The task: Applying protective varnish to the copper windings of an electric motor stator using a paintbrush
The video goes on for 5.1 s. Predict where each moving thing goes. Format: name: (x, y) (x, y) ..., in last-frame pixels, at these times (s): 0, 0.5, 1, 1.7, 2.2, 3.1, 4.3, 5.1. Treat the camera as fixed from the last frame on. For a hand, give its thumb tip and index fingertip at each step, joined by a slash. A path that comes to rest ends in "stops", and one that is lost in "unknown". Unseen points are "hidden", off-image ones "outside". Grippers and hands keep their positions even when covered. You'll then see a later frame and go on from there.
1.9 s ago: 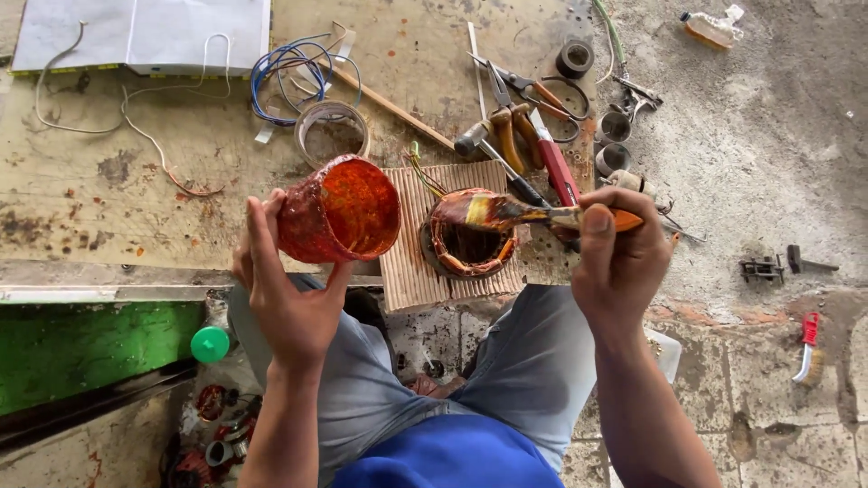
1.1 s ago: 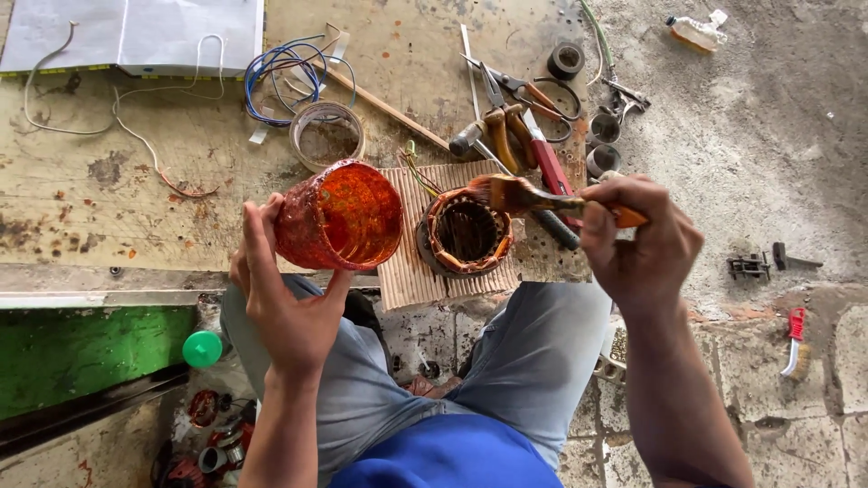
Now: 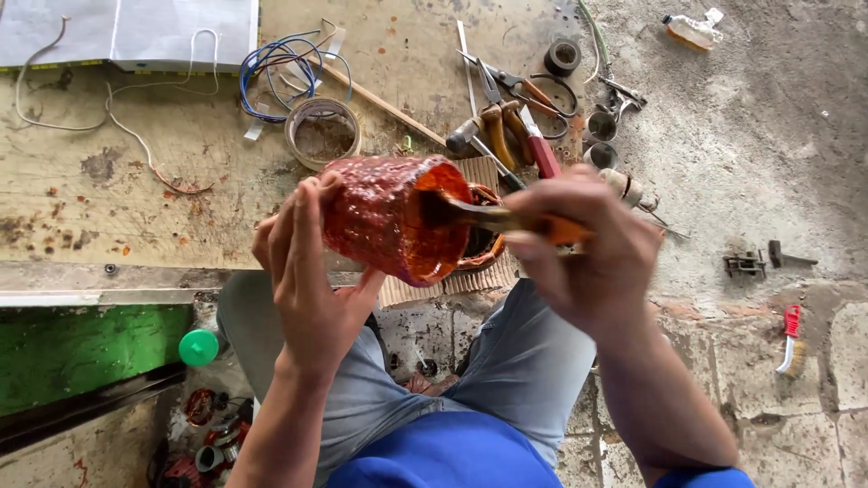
red varnish cup: (393, 217) (341, 213) (353, 217) (366, 224) (396, 222) (339, 207) (354, 189) (373, 191)
orange-handled paintbrush: (499, 218) (531, 238) (586, 291) (600, 284) (591, 227) (540, 229) (551, 210) (624, 211)
left hand: (396, 247)/(301, 202) (352, 249)/(255, 215) (367, 251)/(265, 214) (379, 254)/(282, 216) (397, 238)/(323, 194) (358, 245)/(256, 201) (364, 226)/(267, 179) (381, 232)/(290, 172)
right hand: (515, 242)/(524, 208) (603, 226)/(587, 223) (655, 314)/(652, 304) (656, 309)/(650, 295) (665, 229)/(651, 226) (595, 215)/(582, 214) (599, 223)/(596, 214) (705, 209)/(683, 209)

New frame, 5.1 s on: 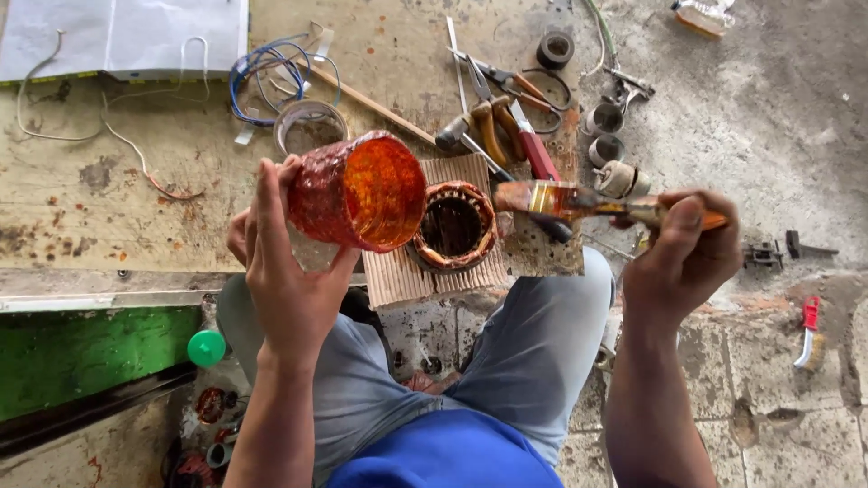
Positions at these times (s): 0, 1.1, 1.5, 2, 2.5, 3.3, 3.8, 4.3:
red varnish cup: (357, 192) (340, 198) (316, 202) (223, 192) stops
orange-handled paintbrush: (608, 207) (536, 238) (299, 231) (181, 204) stops
motor stator with copper windings: (453, 226) (453, 226) (453, 226) (451, 228) (458, 208) (457, 221) (448, 237) (448, 238)
corrugated cardboard piece: (433, 230) (433, 230) (433, 230) (433, 230) (426, 223) (416, 235) stops
left hand: (365, 233)/(264, 177) (358, 237)/(252, 195) (349, 241)/(225, 205) (291, 226)/(142, 230) (377, 294)/(376, 289) (372, 306)/(371, 293) (366, 310)/(353, 285) (354, 291)/(318, 262)
right hand: (692, 203)/(670, 204) (596, 261)/(601, 246) (412, 285)/(427, 148) (438, 280)/(513, 166) (441, 256)/(524, 141) (449, 255)/(335, 256) unknown

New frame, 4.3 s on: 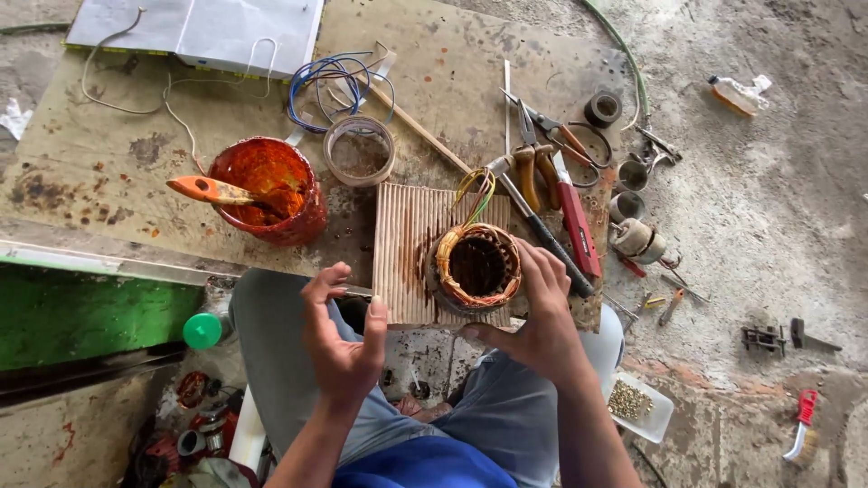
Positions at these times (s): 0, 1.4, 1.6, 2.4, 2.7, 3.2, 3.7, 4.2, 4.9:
orange-handled paintbrush: (231, 194) (231, 194) (231, 194) (231, 194) (231, 194) (231, 194) (215, 185) (291, 159) (676, 319)
motor stator with copper windings: (475, 270) (453, 285) (456, 297) (457, 310) (451, 307) (470, 263) (476, 244) (460, 282) (450, 264)
left hand: (376, 306)/(346, 271) (444, 319)/(406, 268) (439, 315)/(413, 270) (430, 324)/(415, 297) (429, 320)/(408, 287) (465, 316)/(421, 246) (500, 308)/(431, 276) (503, 306)/(425, 243) (400, 273)/(442, 239)
right hand: (467, 333)/(510, 241) (455, 321)/(480, 242) (452, 331)/(477, 255) (464, 348)/(481, 291) (472, 335)/(470, 277) (483, 320)/(488, 214) (193, 217)/(207, 166) (280, 170)/(297, 162) (784, 344)/(756, 332)

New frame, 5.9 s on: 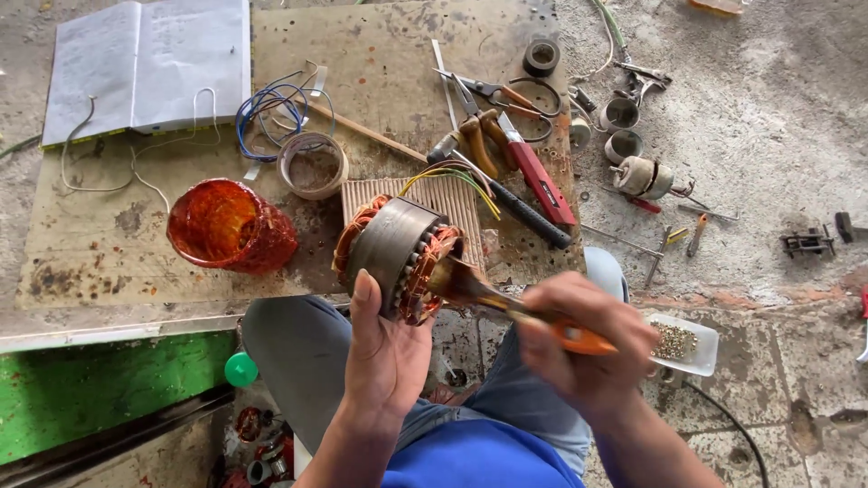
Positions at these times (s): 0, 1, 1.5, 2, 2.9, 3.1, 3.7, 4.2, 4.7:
orange-handled paintbrush: (518, 310) (495, 307) (596, 305) (539, 322) (489, 330) (501, 366) (477, 366) (472, 359) (460, 338)
motor stator with copper windings: (399, 258) (402, 259) (408, 255) (417, 257) (391, 270) (394, 288) (391, 308) (410, 310) (419, 320)
left hand: (363, 278)/(388, 228) (366, 263)/(400, 236) (424, 275)/(394, 222) (417, 293)/(375, 259) (364, 310)/(338, 290) (375, 325)/(341, 309) (368, 337)/(341, 332) (420, 340)/(377, 300) (455, 365)/(384, 279)
right hand: (522, 325)/(534, 295) (494, 336)/(500, 314) (625, 322)/(626, 307) (546, 348)/(560, 314) (492, 346)/(501, 314) (510, 381)/(515, 345) (485, 382)/(483, 347) (461, 369)/(466, 351) (462, 379)/(465, 358)

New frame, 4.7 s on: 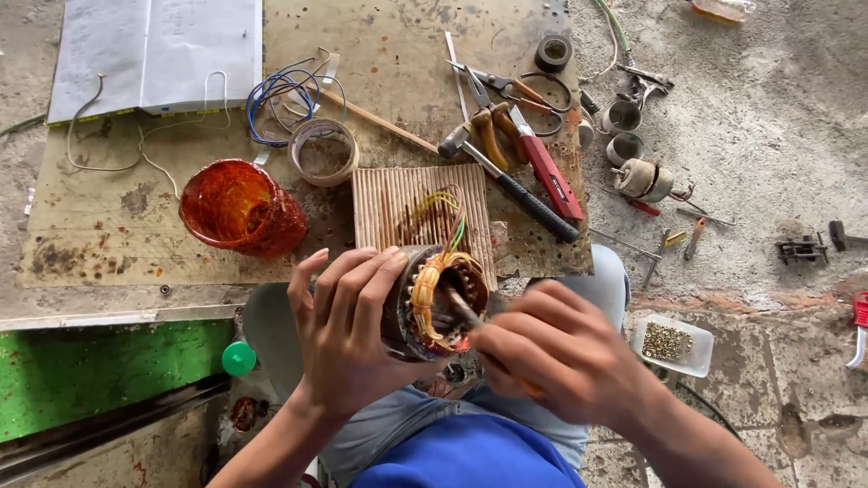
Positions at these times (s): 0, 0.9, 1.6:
orange-handled paintbrush: (475, 320) (466, 337) (563, 373)
motor stator with copper windings: (434, 302) (434, 324) (441, 318)
left hand: (468, 348)/(401, 261) (463, 368)/(404, 274) (423, 354)/(398, 302)
right hand: (478, 358)/(481, 338) (459, 355)/(461, 329) (534, 399)/(557, 352)

